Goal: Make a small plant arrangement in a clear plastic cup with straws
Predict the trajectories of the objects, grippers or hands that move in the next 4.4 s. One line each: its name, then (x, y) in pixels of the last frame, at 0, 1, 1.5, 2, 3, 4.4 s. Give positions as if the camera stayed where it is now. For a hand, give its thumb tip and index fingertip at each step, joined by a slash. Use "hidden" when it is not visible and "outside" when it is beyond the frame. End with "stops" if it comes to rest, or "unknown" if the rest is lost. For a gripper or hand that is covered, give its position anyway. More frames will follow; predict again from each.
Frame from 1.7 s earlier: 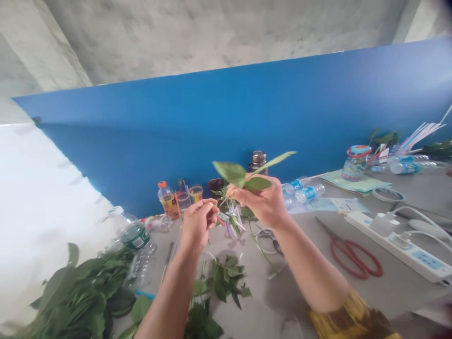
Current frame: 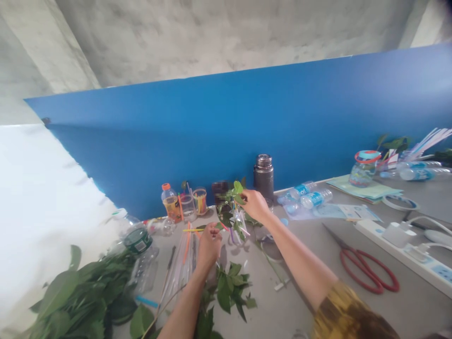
leafy green sprig: (236, 194) (234, 194) (234, 194) (234, 195) (234, 194) (225, 193)
left hand: (217, 235)/(216, 224) (218, 235)/(218, 224) (236, 236)/(230, 221) (229, 230)/(218, 210) (237, 199)/(235, 195) (228, 194)/(227, 197)
right hand: (242, 203)/(239, 203) (242, 204)/(239, 204) (244, 204)/(239, 203) (242, 204)/(239, 205) (238, 201)/(236, 200) (238, 212)/(237, 210)

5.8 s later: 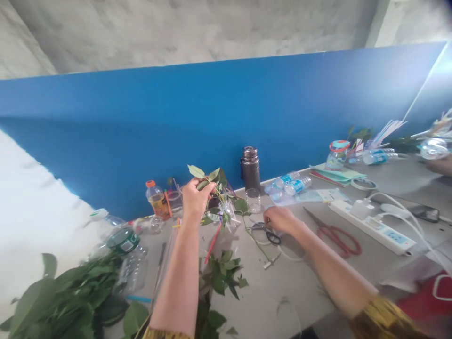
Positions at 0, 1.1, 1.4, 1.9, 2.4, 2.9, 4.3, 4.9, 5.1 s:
leafy green sprig: (206, 179) (207, 179) (205, 178) (208, 179) (212, 180) (209, 179) (215, 183) (216, 188) (215, 188)
small black-handled scissors: (267, 233) (273, 223) (281, 222) (273, 208) (252, 212) (248, 216) (259, 218) stops
left hand: (215, 183)/(211, 181) (216, 183)/(212, 179) (217, 182)/(211, 178) (220, 182)/(214, 178) (224, 182)/(221, 181) (222, 180)/(219, 181) (222, 187)/(223, 188) (220, 190)/(218, 190) (220, 189)/(218, 189)
right hand: (271, 225)/(266, 226) (290, 232)/(272, 217) (293, 224)/(280, 214) (267, 205)/(272, 209) (249, 216)/(253, 214) (251, 218)/(251, 226) (252, 218)/(266, 224) stops

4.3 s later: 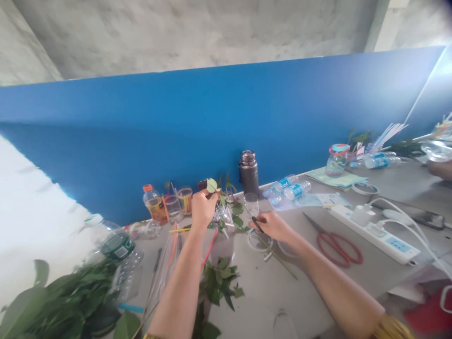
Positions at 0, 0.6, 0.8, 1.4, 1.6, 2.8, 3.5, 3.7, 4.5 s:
leafy green sprig: (213, 188) (214, 193) (213, 192) (212, 192) (213, 192) (219, 197) stops
small black-handled scissors: (256, 224) (255, 224) (255, 224) (256, 224) (256, 224) (255, 226) (260, 231) (250, 241) (241, 257)
left hand: (219, 192)/(220, 193) (217, 195)/(216, 195) (217, 194)/(216, 194) (216, 194)/(215, 196) (217, 195)/(216, 196) (221, 205)/(220, 205) (189, 201)/(191, 201) (202, 238)/(199, 247) (234, 262)/(237, 267)
right hand: (250, 224)/(264, 231) (250, 225)/(262, 232) (250, 224)/(262, 232) (250, 225)/(262, 231) (250, 224)/(263, 231) (249, 230)/(264, 236) (261, 243)/(269, 240) (257, 252)/(259, 254) (250, 264)/(249, 262)

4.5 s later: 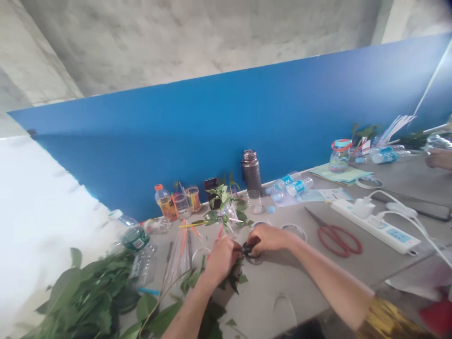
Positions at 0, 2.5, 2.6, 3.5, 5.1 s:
foxtail grass stem with pale head: hidden outside (45, 198) (241, 181) (233, 168)
foxtail grass stem with narrow leaves: hidden outside (27, 273) (165, 257) (168, 250)
left hand: (238, 252)/(241, 258) outside (34, 305)/(26, 310) (152, 254)/(158, 253) (202, 231)/(208, 224)
right hand: (252, 254)/(252, 253) (254, 226)/(259, 227) (254, 226)/(259, 227) (218, 189)/(217, 193) (231, 186)/(230, 191)

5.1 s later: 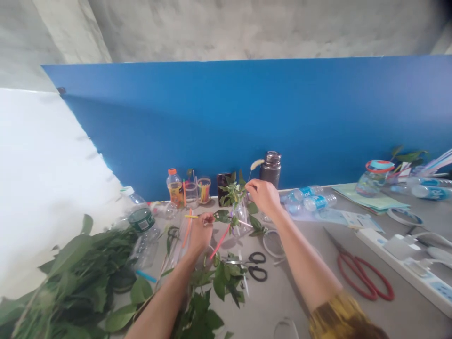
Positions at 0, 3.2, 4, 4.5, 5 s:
foxtail grass stem with pale head: (254, 167) (238, 169) (237, 172) (249, 180) (249, 189)
left hand: (208, 226)/(215, 220) (241, 228)/(240, 226) (240, 228)/(241, 228) (240, 228)/(241, 224) (241, 228)/(241, 230)
right hand: (248, 186)/(245, 190) (245, 186)/(245, 190) (243, 190)/(243, 194) (246, 202)/(246, 206) (247, 200)/(245, 202)

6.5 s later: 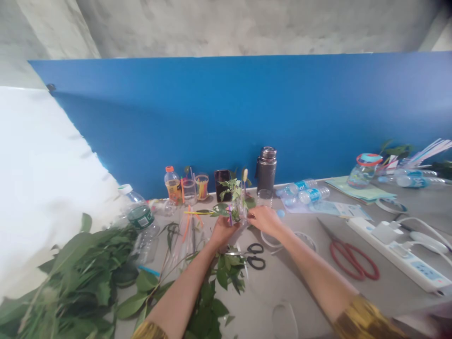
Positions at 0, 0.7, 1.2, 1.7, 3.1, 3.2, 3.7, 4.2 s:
right hand: (251, 220)/(251, 222) (245, 222)/(248, 224) (247, 223)/(248, 225) (249, 223)/(249, 224) (256, 222)/(265, 229) stops

